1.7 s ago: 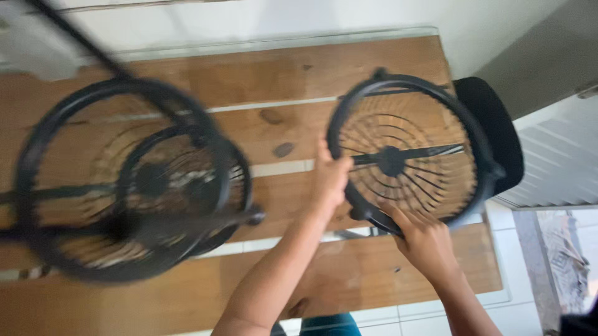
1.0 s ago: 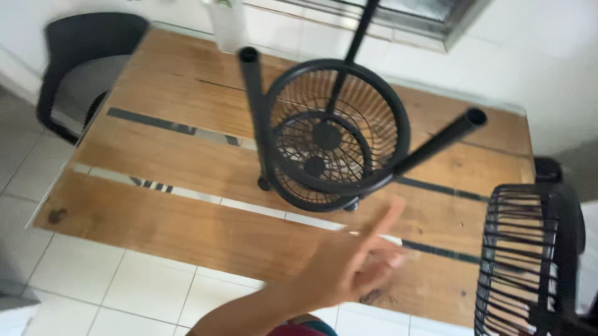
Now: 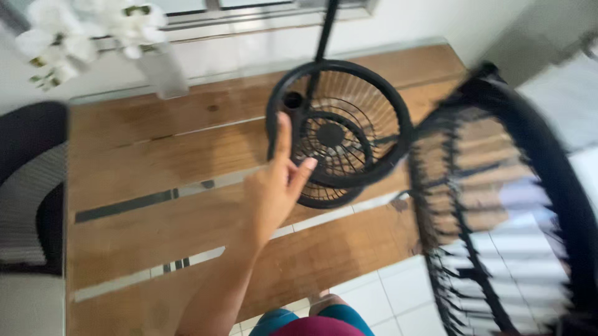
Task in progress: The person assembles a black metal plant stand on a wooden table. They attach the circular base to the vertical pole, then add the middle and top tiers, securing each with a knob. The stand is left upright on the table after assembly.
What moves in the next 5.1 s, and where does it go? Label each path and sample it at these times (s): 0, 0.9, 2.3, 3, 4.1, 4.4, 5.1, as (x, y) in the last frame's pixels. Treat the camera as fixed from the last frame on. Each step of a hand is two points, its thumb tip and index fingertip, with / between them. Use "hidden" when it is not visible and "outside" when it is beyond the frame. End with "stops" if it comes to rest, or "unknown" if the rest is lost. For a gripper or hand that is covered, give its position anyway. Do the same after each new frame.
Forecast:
black tiered basket stand with poles: (336, 129) (315, 132) (300, 134) (310, 141) (325, 128) (312, 136) (307, 144)
round black plastic basket: (500, 215) (403, 181) (429, 124) (381, 151) (381, 149) (377, 151) (370, 150)
left hand: (313, 163)/(280, 116) (282, 152)/(262, 149) (367, 137)/(353, 122) (367, 162)/(362, 144) (407, 168)/(401, 139) (382, 158)/(367, 141) (381, 167)/(362, 157)
right hand: (478, 287)/(475, 283) (432, 259)/(424, 262) (453, 156)/(448, 160) (400, 174)/(395, 181) (399, 173)/(394, 179) (395, 176)/(390, 181) (390, 179)/(385, 181)

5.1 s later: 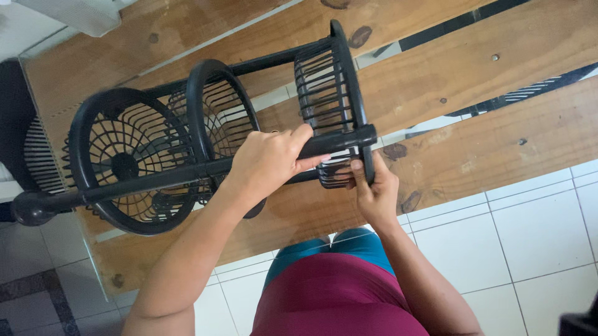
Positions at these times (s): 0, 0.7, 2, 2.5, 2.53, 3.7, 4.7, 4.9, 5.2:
black tiered basket stand with poles: (192, 157) (195, 151) (173, 131) (179, 139) (179, 140) (174, 141) (172, 150) (175, 151) (180, 151)
round black plastic basket: (332, 107) (329, 112) (306, 88) (324, 110) (323, 110) (320, 95) (329, 106) stops
left hand: (327, 159)/(302, 140) (333, 171)/(308, 153) (316, 176)/(308, 165) (331, 186)/(321, 167) (331, 186)/(321, 166) (383, 156)/(346, 92) (309, 115)/(282, 91) (312, 120)/(285, 95) (318, 123)/(290, 105)
right hand: (354, 160)/(350, 156) (399, 111)/(335, 126) (331, 172)/(326, 150) (343, 142)/(334, 124) (344, 142)/(335, 126) (340, 147)/(341, 122) (352, 140)/(344, 125) (354, 139)/(346, 124) (344, 146)/(336, 135)

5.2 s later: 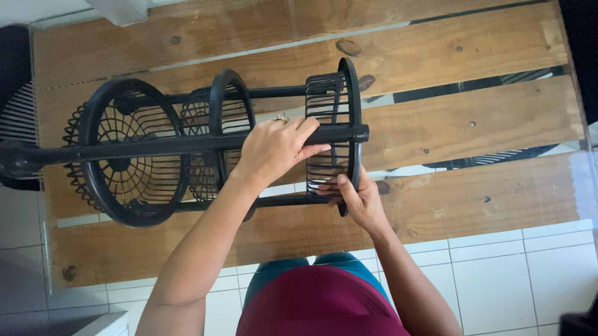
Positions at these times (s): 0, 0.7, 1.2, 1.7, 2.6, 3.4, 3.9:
black tiered basket stand with poles: (201, 149) (206, 150) (210, 147) (204, 144) (192, 133) (199, 132) (199, 133)
round black plastic basket: (334, 137) (334, 143) (331, 146) (327, 136) (324, 123) (324, 118) (328, 127)
left hand: (328, 149)/(307, 129) (333, 169)/(311, 146) (335, 187)/(315, 165) (337, 197)/(309, 177) (321, 206)/(311, 187) (373, 145)/(352, 90) (335, 145)/(311, 93)
right hand: (343, 175)/(336, 165) (390, 87)/(321, 114) (365, 103)/(330, 136) (336, 134)/(326, 131) (337, 173)/(331, 156) (334, 193)/(332, 177) (334, 195)/(331, 179)

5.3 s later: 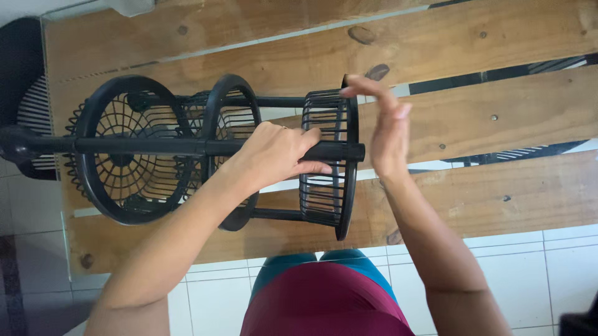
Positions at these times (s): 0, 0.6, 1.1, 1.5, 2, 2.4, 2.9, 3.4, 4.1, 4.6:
black tiered basket stand with poles: (206, 151) (205, 154) (198, 165) (178, 218) (145, 253) (182, 147) (148, 186) (170, 185) (190, 152) (223, 139)
round black plastic basket: (329, 159) (325, 166) (330, 147) (302, 160) outside (101, 32) outside outside outside outside
left hand: (329, 172)/(305, 145) (334, 187)/(309, 164) (342, 152)/(305, 133) (273, 122)/(201, 94) (42, 186)/(96, 123) (201, 186)/(213, 136) (110, 198)/(72, 128) (70, 157)/(184, 69) (62, 59)/outside (318, 116)/(269, 26)
right hand: (407, 109)/(354, 80) (365, 121)/(330, 118) (374, 160)/(389, 110) (389, 212)/(415, 182) (325, 211)/(328, 108) (291, 199)/(264, 157) (192, 134)/(188, 66) (201, 67)/(223, 44) (251, 73)/(259, 51) (409, 29)/outside

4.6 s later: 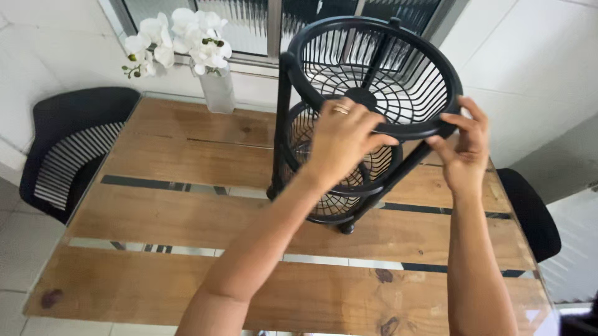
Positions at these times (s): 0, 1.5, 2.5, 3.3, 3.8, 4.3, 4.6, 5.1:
black tiered basket stand with poles: (336, 159) (317, 144) (324, 146) (321, 159) (325, 163) (313, 161) (310, 149) (308, 130)
round black plastic basket: (369, 84) (355, 73) (348, 73) (355, 89) (357, 99) (351, 94) (347, 84) (345, 68)
left hand: (398, 147)/(383, 117) (317, 94)/(335, 107) (330, 111)/(332, 100) (402, 159)/(390, 131) (289, 122)/(319, 97) (296, 105)/(329, 103) (303, 97)/(336, 96) (298, 100)/(323, 105)
right hand: (424, 137)/(443, 118) (306, 127)/(325, 114) (354, 153)/(371, 131) (442, 126)/(457, 93) (374, 160)/(386, 135) (291, 139)/(313, 112) (295, 133)/(319, 109) (308, 127)/(319, 111)

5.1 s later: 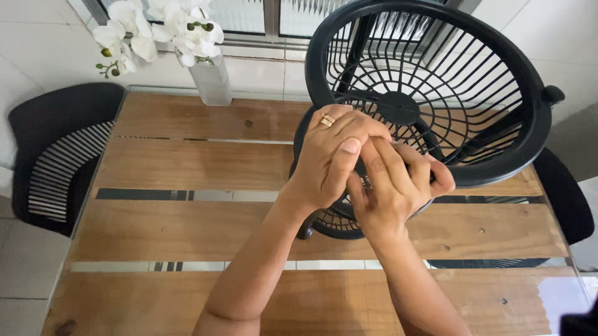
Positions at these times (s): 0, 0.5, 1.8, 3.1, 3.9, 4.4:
black tiered basket stand with poles: (360, 173) (386, 198) (367, 156) (354, 169) (420, 213) (420, 213)
round black plastic basket: (416, 95) (428, 113) (373, 36) (381, 83) (457, 132) (457, 132)
left hand: (351, 140)/(379, 139) (348, 141)/(377, 116) (295, 196)/(296, 179) (271, 184)/(273, 171) (364, 200)/(318, 134) (486, 240)/(483, 173)
right hand: (350, 158)/(365, 139) (342, 162)/(358, 127) (441, 180)/(449, 165) (413, 204)/(420, 190) (534, 211)/outside (475, 244)/(564, 170)

